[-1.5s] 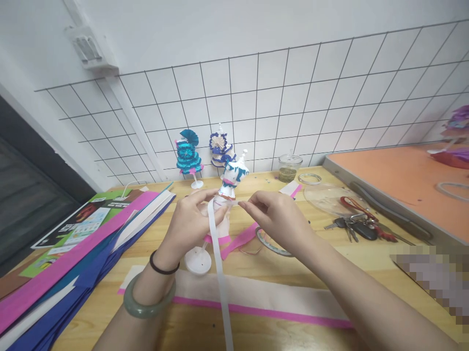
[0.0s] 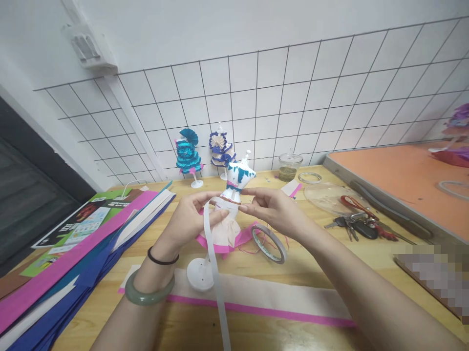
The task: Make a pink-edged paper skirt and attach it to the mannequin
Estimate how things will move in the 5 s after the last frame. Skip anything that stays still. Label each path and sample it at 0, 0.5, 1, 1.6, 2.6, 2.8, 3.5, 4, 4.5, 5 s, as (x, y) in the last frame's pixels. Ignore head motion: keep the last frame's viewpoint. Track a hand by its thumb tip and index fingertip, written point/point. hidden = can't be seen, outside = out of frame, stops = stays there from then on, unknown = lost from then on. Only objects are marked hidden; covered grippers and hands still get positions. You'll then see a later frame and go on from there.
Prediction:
mini mannequin with pink-edged paper skirt: (231, 198) (233, 200) (237, 197) (241, 194) (241, 195) (241, 195) (240, 196) (226, 192) (224, 190) (220, 188)
roll of white double-sided tape: (269, 244) (268, 244) (268, 241) (270, 244) (269, 244) (267, 244) (264, 252) (253, 247) (247, 247) (244, 237)
long white tape backing strip: (217, 278) (220, 279) (221, 279) (236, 276) (230, 275) (228, 275) (237, 277) (220, 278) (220, 279) (212, 276)
left hand: (230, 212)/(228, 194) (230, 213)/(218, 182) (216, 196)/(219, 204) (243, 215)/(232, 211) (237, 213)/(230, 204) (237, 214)/(230, 204) (231, 214)/(229, 201) (216, 209)/(215, 199) (212, 204)/(214, 194) (213, 205)/(207, 187)
right hand: (241, 206)/(237, 198) (242, 206)/(236, 212) (242, 201)/(242, 208) (245, 199)/(249, 213) (246, 209)/(252, 227) (244, 208)/(245, 223) (238, 213)/(242, 227) (243, 208)/(236, 201) (236, 210)/(234, 204) (232, 214)/(233, 221)

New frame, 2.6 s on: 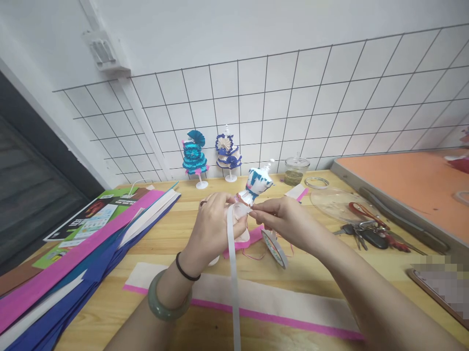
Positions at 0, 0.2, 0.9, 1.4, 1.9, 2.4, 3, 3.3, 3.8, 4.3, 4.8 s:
mini mannequin with pink-edged paper skirt: (248, 198) (248, 198) (246, 199) (232, 194) (230, 192) (227, 190) (232, 198) (233, 202) (237, 201) (244, 205) (241, 205)
roll of white double-sided tape: (275, 249) (272, 249) (269, 256) (258, 250) (252, 250) (249, 240) (260, 240) (269, 245) (271, 239) (276, 245) (271, 249)
long white tape backing strip: (234, 278) (233, 278) (242, 280) (225, 280) (224, 281) (217, 278) (213, 278) (214, 279) (215, 277) (217, 279) (228, 279)
left hand: (243, 215)/(237, 207) (243, 217)/(236, 206) (237, 216)/(235, 204) (221, 211)/(221, 201) (218, 206)/(220, 196) (220, 207)/(213, 188) (233, 210)/(222, 193) (236, 214)/(230, 200) (237, 214)/(233, 201) (243, 219)/(238, 207) (239, 207)/(233, 204)
right hand: (252, 212)/(257, 230) (250, 211)/(251, 226) (244, 216)/(247, 230) (249, 210)/(242, 203) (242, 213)/(239, 206) (238, 216)/(239, 223) (242, 212)/(247, 221) (244, 210)/(250, 219) (245, 208)/(253, 218) (246, 215)/(250, 223) (244, 215)/(244, 221)

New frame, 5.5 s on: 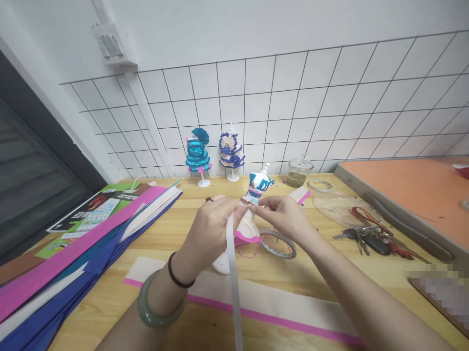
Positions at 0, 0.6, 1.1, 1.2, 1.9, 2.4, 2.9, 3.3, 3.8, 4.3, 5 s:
mini mannequin with pink-edged paper skirt: (251, 200) (245, 206) (241, 207) (237, 205) (228, 205) (224, 208) (220, 205) (218, 207) (220, 214) (212, 212) (213, 207)
roll of white double-sided tape: (278, 245) (277, 247) (275, 251) (277, 255) (263, 249) (261, 246) (256, 244) (249, 240) (243, 242) stops
long white tape backing strip: (234, 281) (285, 279) (291, 282) (289, 288) (287, 282) (284, 281) (262, 281) (236, 293) (230, 313) (259, 338) (259, 338)
left hand: (247, 209)/(242, 225) (239, 211)/(235, 189) (242, 213)/(245, 202) (238, 212)/(242, 201) (228, 212)/(232, 202) (222, 217)/(225, 212) (218, 214)/(224, 207) (214, 217)/(220, 208) (215, 226)/(220, 220) (209, 225)/(213, 217) (212, 217)/(217, 206)
right hand: (252, 207)/(257, 216) (249, 213)/(248, 217) (245, 216)/(239, 209) (245, 215)/(244, 197) (243, 225)/(253, 235) (246, 217)/(251, 226) (247, 205)/(243, 208) (247, 206)/(241, 209) (232, 226)/(239, 213) (255, 220)/(260, 210) (397, 308)/(388, 297)

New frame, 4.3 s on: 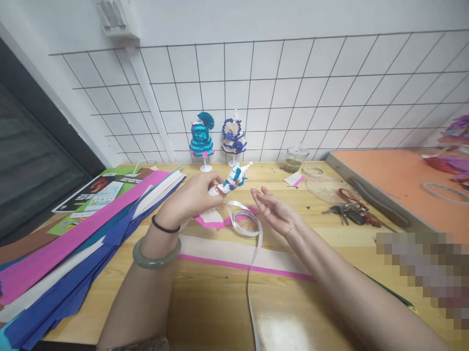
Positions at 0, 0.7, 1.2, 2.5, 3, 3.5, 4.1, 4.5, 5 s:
mini mannequin with pink-edged paper skirt: (226, 186) (226, 183) (227, 179) (217, 182) (213, 185) (214, 183) (204, 168) stops
roll of white double-sided tape: (245, 222) (245, 222) (245, 222) (245, 222) (245, 222) (245, 222) (245, 222) (227, 219) (245, 191)
long white tape backing strip: (249, 273) (249, 273) (249, 273) (249, 273) (249, 273) (249, 273) (249, 273) (263, 277) (265, 264)
yellow and black thread snips: (392, 294) (392, 294) (346, 233) (220, 190) (214, 193) (215, 194) (231, 201) (229, 220) (251, 190)
left hand: (224, 197)/(227, 191) (226, 191)/(228, 183) (226, 187)/(229, 180) (214, 188)/(221, 191) (210, 189)/(220, 192) (212, 188)/(221, 190) (204, 176)/(207, 175) stops
right hand: (259, 197)/(263, 188) (365, 257)/(359, 252) (359, 239)/(347, 236) (227, 193)/(247, 195) (223, 195)/(245, 195) (225, 195)/(240, 201) (235, 210)/(238, 209) (237, 231)/(231, 222) (254, 204)/(260, 199)

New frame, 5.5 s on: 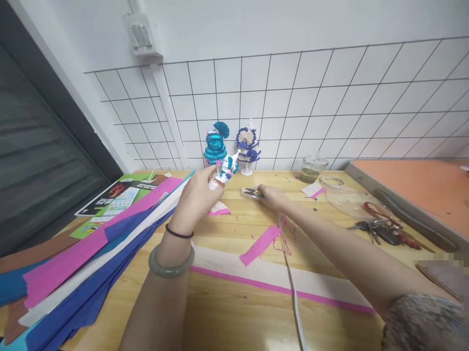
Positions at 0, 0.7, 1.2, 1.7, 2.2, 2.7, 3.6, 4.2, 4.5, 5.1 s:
mini mannequin with pink-edged paper skirt: (224, 176) (226, 178) (232, 178) (232, 179) (237, 182) (237, 184) (239, 184) (243, 183) (243, 181) (237, 186)
roll of white double-sided tape: (251, 193) (261, 191) stops
yellow and black thread snips: (254, 192) (252, 201) (259, 203) stops
pink crepe paper scrap: (260, 245) (260, 245) (282, 230) (304, 216) (290, 256) (331, 210) (309, 199) (307, 199) (309, 197) (364, 196)
left hand: (224, 185)/(223, 170) (227, 186)/(221, 164) (231, 188)/(226, 166) (233, 188)/(228, 169) (238, 190)/(237, 177) (238, 191)/(239, 179) (240, 190)/(238, 180) (243, 191)/(237, 171) (246, 186)/(234, 162) (243, 193)/(241, 183)
right hand: (256, 196)/(257, 192) (257, 207)/(253, 196) unknown

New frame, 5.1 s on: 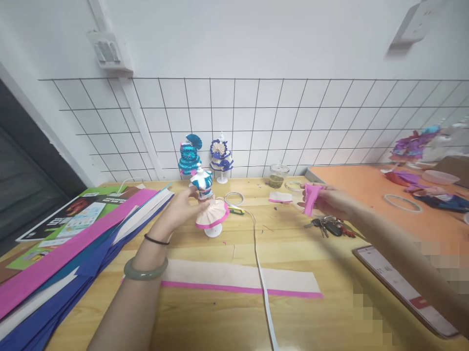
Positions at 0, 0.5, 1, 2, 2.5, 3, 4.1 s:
pink crepe paper scrap: (311, 198) (321, 231) (308, 249) (275, 253) (260, 251) (268, 234) (292, 246)
left hand: (210, 202)/(209, 193) (206, 205)/(208, 197) (204, 208)/(199, 194) (207, 213)/(199, 189) (283, 256)/(256, 209) (260, 224)/(267, 231) (285, 237)/(291, 249)
right hand: (305, 191)/(301, 193) (307, 219)/(305, 221) (294, 236)/(291, 235) (263, 240)/(259, 242) (260, 243)/(255, 243) (274, 242)/(279, 252) (290, 228)/(282, 225)

